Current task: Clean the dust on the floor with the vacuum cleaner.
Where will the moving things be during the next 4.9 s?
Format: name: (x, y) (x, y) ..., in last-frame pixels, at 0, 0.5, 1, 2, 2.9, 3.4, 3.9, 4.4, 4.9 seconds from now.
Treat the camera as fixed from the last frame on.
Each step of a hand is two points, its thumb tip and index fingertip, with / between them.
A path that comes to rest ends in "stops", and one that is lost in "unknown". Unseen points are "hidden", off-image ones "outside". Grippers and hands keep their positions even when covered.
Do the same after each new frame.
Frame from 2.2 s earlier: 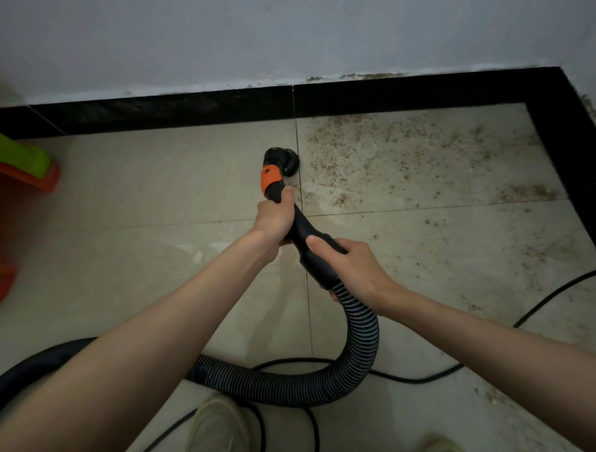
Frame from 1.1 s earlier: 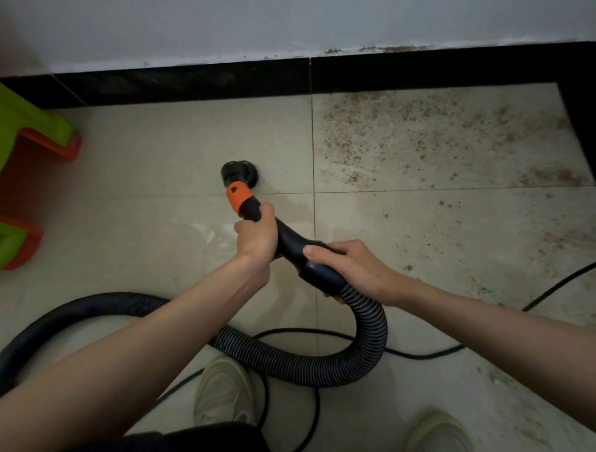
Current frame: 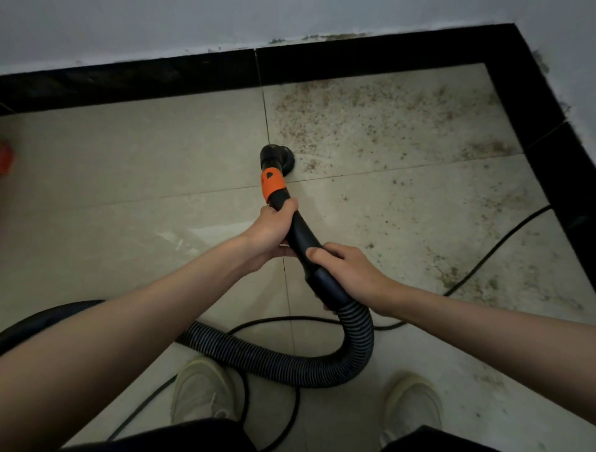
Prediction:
black and orange vacuum wand with ribbed hose: (302, 238) (299, 157) (316, 135) (444, 125) (350, 137) (295, 160) (316, 161) (376, 160) (440, 153)
left hand: (296, 200)/(293, 211) (291, 125)/(292, 140) (301, 109)/(297, 122) (449, 91)/(431, 113) (352, 107)/(344, 124) (287, 131)/(288, 147) (306, 128)/(304, 147) (371, 123)/(357, 143) (445, 116)/(420, 135)
right hand: (303, 248)/(308, 266) (297, 158)/(307, 185) (322, 136)/(336, 154) (449, 127)/(445, 152) (350, 140)/(354, 159) (295, 167)/(306, 182) (315, 166)/(324, 184) (377, 163)/(379, 184) (441, 157)/(447, 178)

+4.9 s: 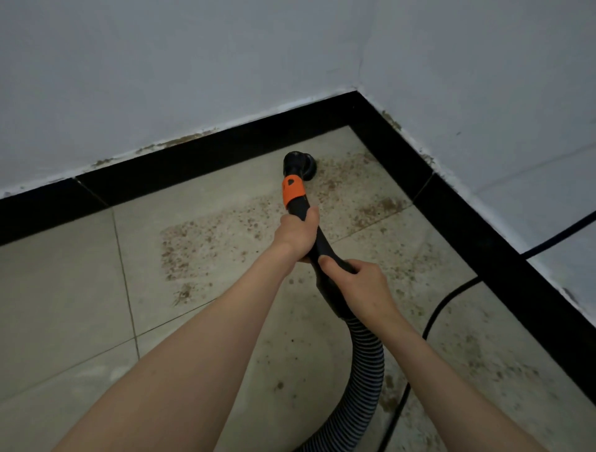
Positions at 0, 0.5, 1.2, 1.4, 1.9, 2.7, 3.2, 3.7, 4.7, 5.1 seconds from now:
black and orange vacuum wand with ribbed hose: (320, 247) (343, 205) (346, 199) (353, 204) (341, 187) (333, 215) (336, 219) (332, 186) (314, 210) (320, 229)
left hand: (312, 204)/(300, 222) (343, 165)/(332, 182) (347, 175)/(350, 194) (357, 182)/(361, 198) (343, 158)/(348, 174) (340, 175)/(343, 201) (344, 177)/(346, 204) (330, 144)/(329, 162) (326, 166)/(320, 185) (337, 185)/(331, 204)
right hand: (319, 257)/(332, 283) (337, 198)/(343, 219) (346, 200)/(346, 228) (348, 207)/(344, 237) (340, 188)/(337, 221) (334, 222)/(324, 250) (335, 226)/(332, 248) (338, 192)/(334, 213) (319, 219)/(310, 243) (321, 244)/(310, 267)

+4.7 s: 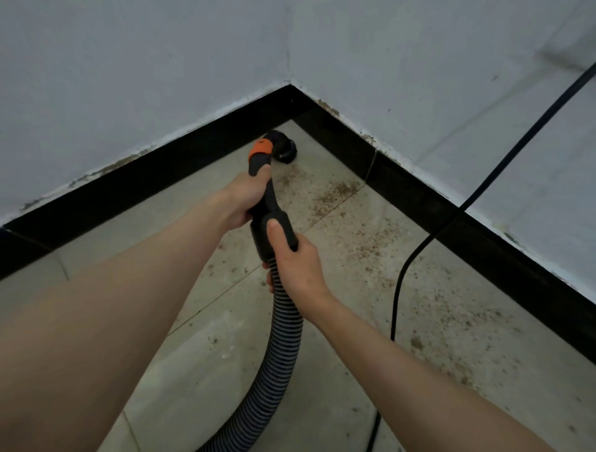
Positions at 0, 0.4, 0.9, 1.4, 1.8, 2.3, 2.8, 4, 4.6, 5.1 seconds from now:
black and orange vacuum wand with ribbed hose: (266, 210) (274, 228) (243, 242) (197, 290) (168, 336) (168, 344) (168, 343) (147, 344) (117, 397) outside
left hand: (269, 165)/(269, 184) (283, 181)/(282, 201) (253, 195)/(253, 215) (206, 233)/(212, 255) (175, 276)/(179, 295) (152, 286)/(165, 298) (155, 289)/(171, 297) (122, 296)/(148, 298) (73, 320)/(100, 328) (41, 387)/(90, 395)
right hand: (270, 218)/(268, 243) (276, 242)/(271, 267) (244, 261)/(241, 289) (193, 315)/(198, 341) (169, 369)/(177, 402) (179, 367)/(177, 413) (160, 373)/(176, 388) (135, 372)/(158, 387) outside outside

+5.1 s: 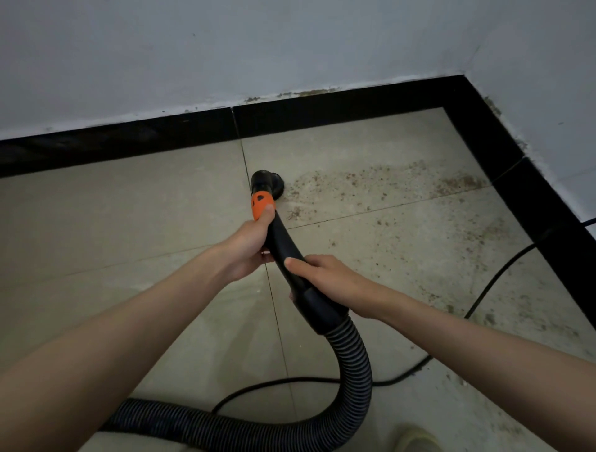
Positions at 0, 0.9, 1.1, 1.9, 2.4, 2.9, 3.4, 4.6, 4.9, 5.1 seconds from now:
black and orange vacuum wand with ribbed hose: (284, 248) (294, 255) (308, 248) (359, 227) (374, 227) (414, 218) (449, 202) (482, 209) (466, 215) (462, 219)
left hand: (272, 204)/(283, 226) (282, 207)/(283, 229) (296, 202)/(295, 222) (355, 187)/(357, 209) (370, 185)/(363, 206) (413, 176)/(399, 197) (454, 165)/(441, 186) (503, 175)/(493, 196) (487, 182)/(473, 202) (483, 185)/(470, 207)
right hand: (282, 259)/(289, 280) (289, 263)/(302, 281) (302, 254)/(316, 272) (354, 234)/(364, 254) (374, 232)/(381, 253) (418, 222)/(422, 241) (450, 202)/(449, 222) (483, 209)/(470, 230) (467, 217)/(452, 237) (461, 221)/(449, 241)

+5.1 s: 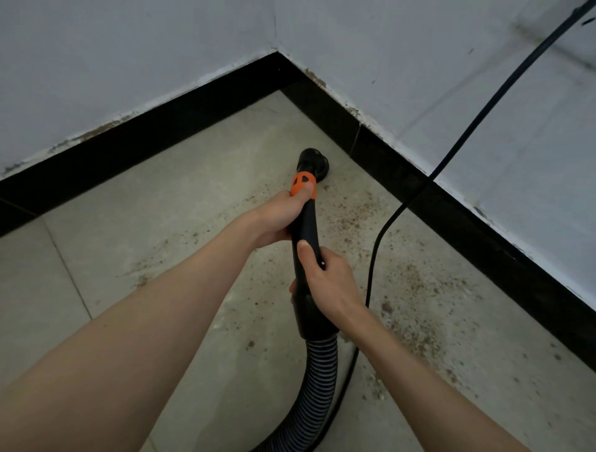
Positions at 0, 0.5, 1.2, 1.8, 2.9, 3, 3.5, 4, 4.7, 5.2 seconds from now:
black and orange vacuum wand with ribbed hose: (305, 231) (298, 237) (323, 207) (333, 232) (344, 251) (342, 256) (341, 244) (335, 247) (329, 288) (319, 272)
left hand: (315, 182)/(316, 207) (308, 189)/(310, 211) (333, 161)/(335, 184) (345, 192)/(347, 209) (346, 215)/(350, 232) (342, 219)/(346, 236) (346, 199)/(344, 215) (326, 206)/(333, 221) (321, 243)/(329, 262) (319, 225)/(320, 244)
right hand: (299, 239)/(297, 266) (292, 247)/(289, 273) (318, 215)/(310, 239) (332, 236)/(313, 264) (349, 254)/(325, 290) (346, 258)/(322, 296) (343, 239)/(319, 266) (338, 243)/(321, 283) (332, 287)/(317, 333) (323, 267)/(300, 303)

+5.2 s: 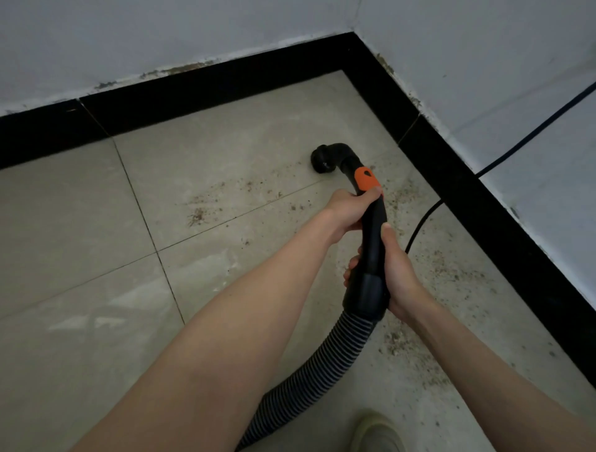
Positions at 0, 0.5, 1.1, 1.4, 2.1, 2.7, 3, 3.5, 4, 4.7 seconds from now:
black and orange vacuum wand with ribbed hose: (373, 228) (357, 225) (351, 240) (346, 241) (324, 235) (333, 249) (313, 255) (275, 263) (220, 266) (247, 310)
left hand: (380, 188)/(378, 205) (355, 186)/(356, 202) (342, 199)/(341, 213) (342, 201)/(342, 217) (316, 196)/(319, 213) (323, 209)/(326, 223) (302, 216)/(307, 232) (258, 224)/(267, 238) (195, 227)/(211, 240) (220, 277)/(237, 286)
right hand: (381, 223)/(353, 250) (362, 219)/(344, 256) (353, 234)/(338, 271) (352, 237)/(335, 269) (327, 232)/(316, 269) (336, 246)/(325, 283) (314, 253)/(308, 291) (274, 263)/(276, 300) (217, 263)/(230, 300) (248, 322)/(267, 345)

